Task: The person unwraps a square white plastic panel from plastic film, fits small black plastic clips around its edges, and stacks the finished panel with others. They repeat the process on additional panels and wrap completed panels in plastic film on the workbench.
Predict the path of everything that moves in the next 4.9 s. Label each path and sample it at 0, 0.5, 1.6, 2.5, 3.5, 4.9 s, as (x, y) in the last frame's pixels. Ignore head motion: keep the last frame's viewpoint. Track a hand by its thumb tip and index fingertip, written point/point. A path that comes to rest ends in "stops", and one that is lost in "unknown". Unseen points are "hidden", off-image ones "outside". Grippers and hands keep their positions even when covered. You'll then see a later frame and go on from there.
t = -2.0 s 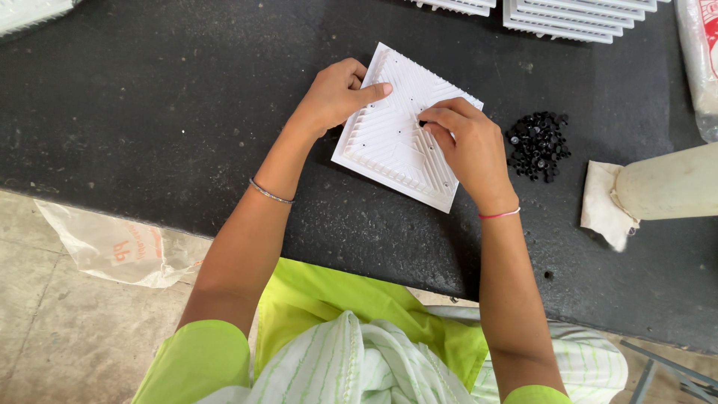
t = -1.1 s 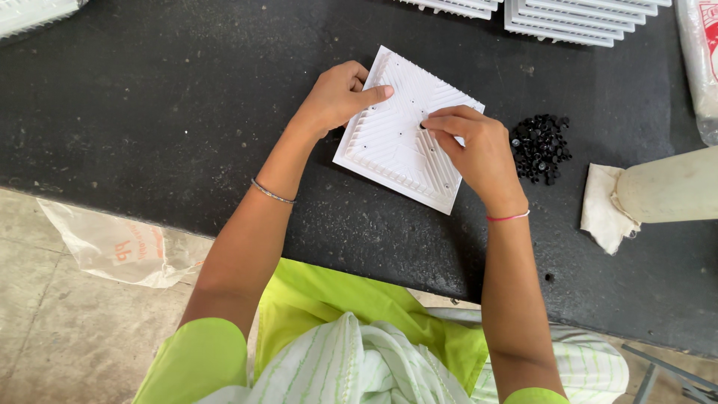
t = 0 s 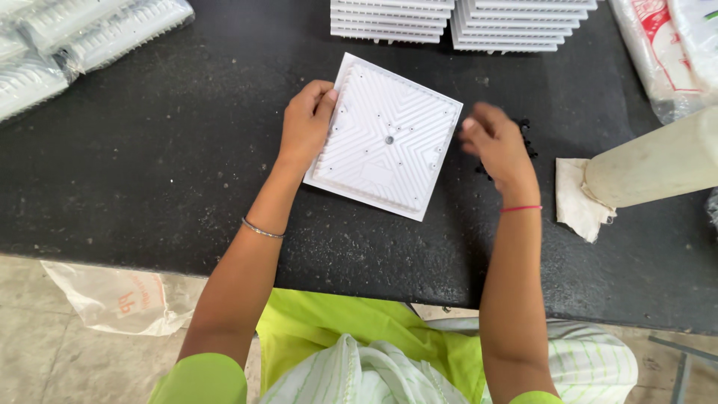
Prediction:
white square ribbed panel: (384, 137) (376, 117) outside outside outside outside
small black plastic clip: (389, 140) (354, 136) hidden hidden hidden hidden
stack of film-wrapped white panels: (118, 28) (118, 28) (118, 28) (118, 28) (118, 28) outside
left hand: (332, 94)/(335, 96) (287, 77)/(299, 76) (92, 46)/(128, 44) (100, 43)/(136, 44) (238, 45)/(263, 51) (68, 31)/(103, 49)
right hand: (466, 122)/(468, 107) (417, 151)/(406, 119) outside outside (409, 110)/(400, 102) (429, 108)/(419, 103)

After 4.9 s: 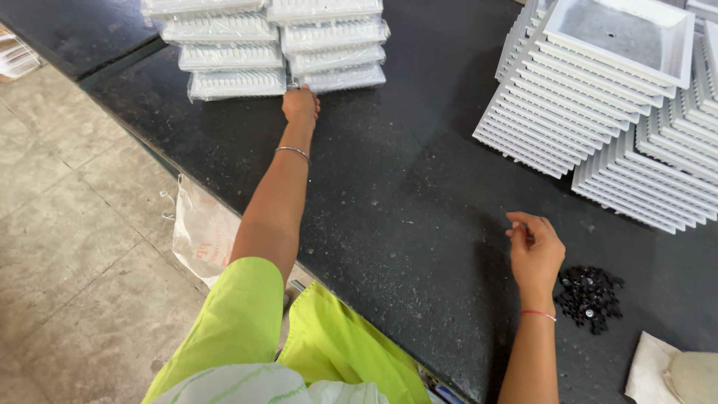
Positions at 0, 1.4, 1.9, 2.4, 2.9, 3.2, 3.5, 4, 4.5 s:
clear plastic film bag: hidden outside outside (403, 84) (429, 279) (457, 277) (479, 294) (488, 297) (503, 310)
white square ribbed panel: hidden outside outside (406, 85) (433, 283) (464, 282) (484, 302) (496, 303) (506, 319)
white square ribbed panel: hidden hidden hidden hidden hidden (441, 265) (458, 284) (465, 293) (471, 329)
left hand: (306, 74)/(316, 91) outside/(293, 22) outside (371, 47)/(354, 12) (487, 228)/(482, 196) (539, 235)/(507, 199) (540, 230)/(519, 194) (494, 264)/(499, 217) (520, 305)/(520, 247)
right hand: (518, 223)/(511, 216) (525, 243)/(519, 236) (531, 247)/(525, 240) (527, 251)/(519, 241) (542, 262)/(535, 253) (554, 262)/(560, 245) (506, 306)/(525, 272) (504, 315)/(516, 277) (515, 316)/(530, 286)

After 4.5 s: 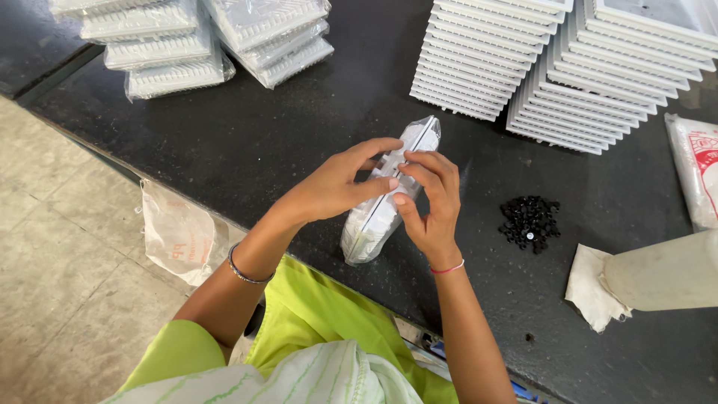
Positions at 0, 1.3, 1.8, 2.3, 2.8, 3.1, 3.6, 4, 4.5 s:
clear plastic film bag: (387, 193) (402, 188) (381, 182) (296, 144) (294, 139) (295, 132) (266, 110) (299, 122) (367, 186)
white square ribbed panel: (390, 200) (409, 205) (395, 200) (322, 161) (313, 152) (305, 148) (268, 129) (288, 129) (354, 182)
white square ribbed panel: (365, 213) (386, 162) (368, 145) (283, 116) (282, 130) (284, 132) hidden hidden hidden
left hand: (395, 183)/(399, 144) (366, 219)/(373, 223) (356, 223)/(350, 222) (275, 175)/(272, 168) (246, 171)/(243, 169) (230, 152)/(227, 151) (184, 107)/(176, 108) (270, 163)/(272, 156) (391, 270)/(395, 270)
right hand: (392, 192)/(403, 168) (422, 186)/(420, 175) (409, 175)/(403, 165) (330, 113)/(319, 139) (343, 94)/(339, 58) (343, 73)/(356, 34) (352, 30)/(345, 21) (396, 74)/(399, 68) (463, 171)/(471, 167)

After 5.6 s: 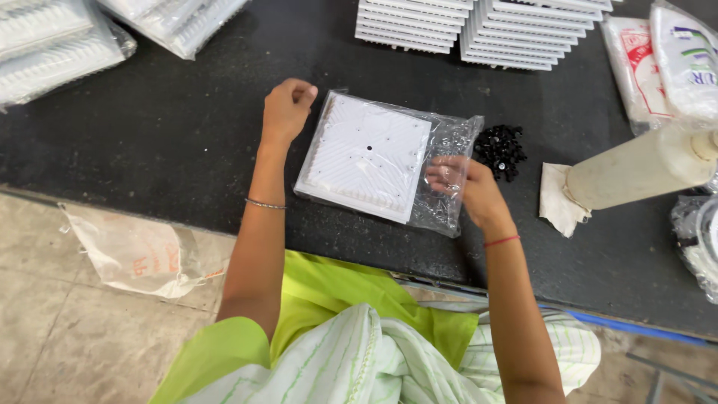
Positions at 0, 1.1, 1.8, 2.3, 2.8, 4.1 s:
clear plastic film bag: (387, 160) (354, 118) (321, 135) (321, 153) (214, 110) hidden
white square ribbed panel: (366, 155) (386, 124) (405, 125) (410, 137) (414, 127) (379, 128)
white square ribbed panel: hidden hidden (406, 173) (413, 188) (410, 179) (374, 179)
left hand: (315, 89)/(310, 89) (275, 73)/(274, 81) (322, 107)/(255, 64) (314, 131)/(310, 118) (239, 159)/(196, 140) (190, 216)/(191, 220)
right hand: (446, 169)/(439, 162) (444, 118)/(443, 117) (462, 118)/(458, 121) (466, 124)/(464, 127) (468, 119)/(466, 119) (433, 120)/(428, 121)

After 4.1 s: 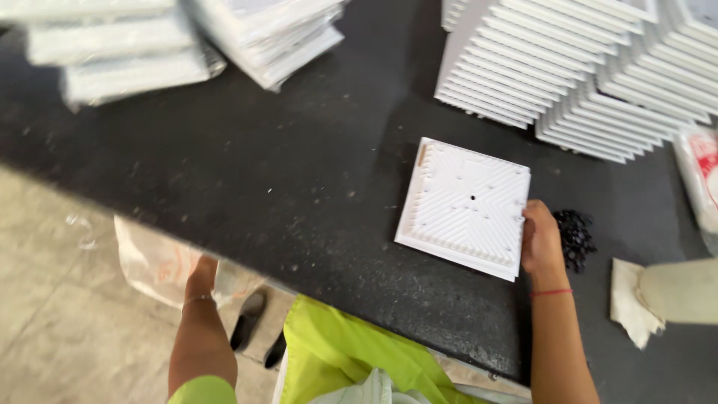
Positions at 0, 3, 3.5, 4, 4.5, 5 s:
white square ribbed panel: (467, 206) (479, 218) stops
white square ribbed panel: (454, 263) (470, 277) stops
small brown strip: (423, 155) (423, 155) (423, 155) (423, 155) (423, 155) (434, 144)
left hand: (227, 255)/(225, 260) outside outside (356, 395)/(360, 389) (452, 147)/(448, 140) (442, 156)/(444, 133)

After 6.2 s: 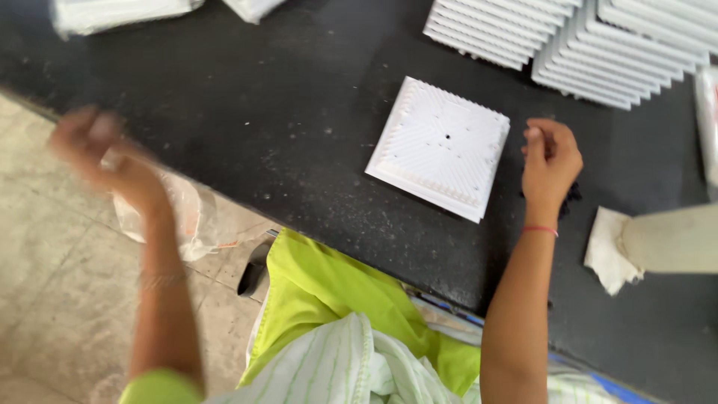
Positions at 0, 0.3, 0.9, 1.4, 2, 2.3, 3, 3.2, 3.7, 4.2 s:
white square ribbed panel: (441, 146) (441, 146) (431, 148) (405, 110) (433, 131) (482, 96) (575, 77) (560, 80) (463, 96) (438, 109)
white square ribbed panel: (424, 200) (424, 200) (424, 200) (424, 200) (424, 200) (424, 200) (389, 94) (364, 70) (331, 54) (331, 54)
left hand: (120, 143)/(109, 130) (137, 250)/(106, 224) (390, 103)/(390, 95) (364, 68)/(364, 63) (391, 81)/(385, 88) (419, 65)/(417, 32) (434, 143)/(457, 104) (407, 118)/(417, 103) (382, 48)/(401, 66) (393, 66)/(395, 65)
right hand: (535, 128)/(533, 124) (531, 134)/(528, 129) (501, 172)/(488, 167) (467, 142)/(464, 124) (491, 142)/(480, 140) (532, 128)/(527, 109) (557, 131)/(591, 125) (543, 133)/(574, 124) (461, 143)/(466, 130) (440, 152)/(440, 140)

